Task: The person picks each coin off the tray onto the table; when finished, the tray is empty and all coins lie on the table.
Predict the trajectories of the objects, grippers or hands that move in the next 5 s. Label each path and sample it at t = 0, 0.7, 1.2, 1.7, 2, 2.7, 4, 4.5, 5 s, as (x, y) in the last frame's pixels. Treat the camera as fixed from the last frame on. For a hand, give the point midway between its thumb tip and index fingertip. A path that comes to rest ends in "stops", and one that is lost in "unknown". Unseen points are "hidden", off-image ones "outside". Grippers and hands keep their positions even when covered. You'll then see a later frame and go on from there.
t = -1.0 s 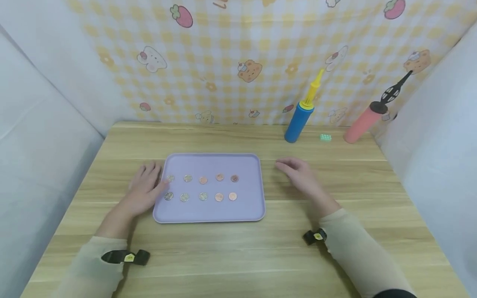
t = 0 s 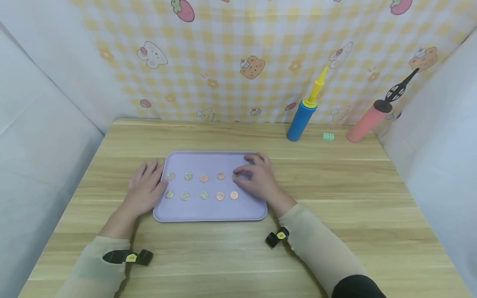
dark copper coin: (236, 176) (237, 177) (237, 175) (235, 175) (236, 171) (241, 170) (272, 168) stops
right hand: (231, 177) (233, 177) (232, 177) (230, 177) (232, 171) (237, 171) (268, 168) stops

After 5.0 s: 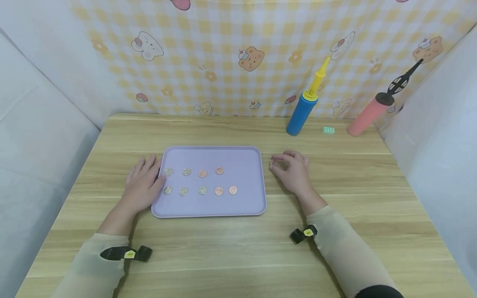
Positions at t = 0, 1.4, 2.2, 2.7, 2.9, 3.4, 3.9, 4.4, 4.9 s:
copper coin: (233, 190) (233, 190) (232, 190) (235, 192) (235, 193) (233, 194) (235, 191) (234, 194) (246, 194)
right hand: (269, 162) (243, 181) (229, 191) (231, 194) (232, 195) (228, 198) (229, 194) (228, 197) (240, 197)

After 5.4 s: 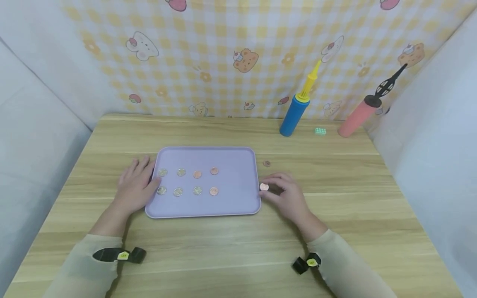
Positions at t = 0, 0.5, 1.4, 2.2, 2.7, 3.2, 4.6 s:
right hand: (257, 190) (265, 190) (265, 189) (247, 182) (222, 188) (211, 191) (209, 193)

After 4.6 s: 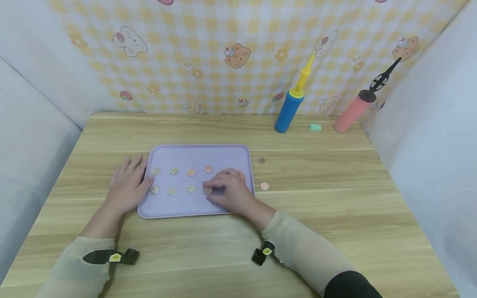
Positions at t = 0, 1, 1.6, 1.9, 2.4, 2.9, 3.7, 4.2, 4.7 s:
copper coin: (208, 190) (209, 185) (214, 183) (227, 180) (263, 165) (284, 160) stops
right hand: (202, 192) (204, 186) (208, 186) (222, 182) (258, 167) (280, 160) (281, 160) stops

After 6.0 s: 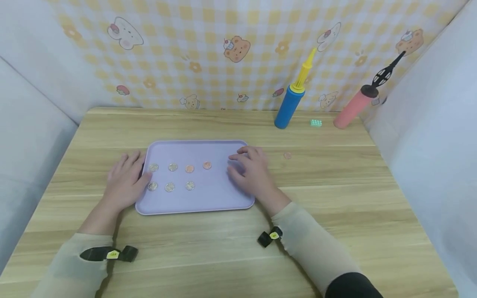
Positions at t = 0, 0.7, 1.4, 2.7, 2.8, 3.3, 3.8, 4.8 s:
copper coin: (207, 166) (208, 167) (210, 172) (207, 175) (208, 174) (207, 178) (220, 175) (283, 178)
right hand: (225, 164) (203, 171) (204, 172) (200, 175) (201, 175) (200, 180) (214, 177) (277, 181)

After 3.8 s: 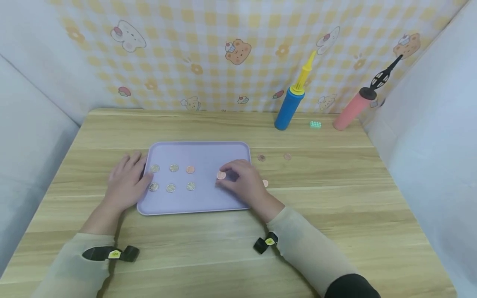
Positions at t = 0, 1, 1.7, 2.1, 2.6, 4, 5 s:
copper coin: (221, 175) (283, 179) (291, 182) stops
right hand: (215, 177) (277, 182) (288, 184) (289, 185) (289, 184) (243, 182) (193, 189)

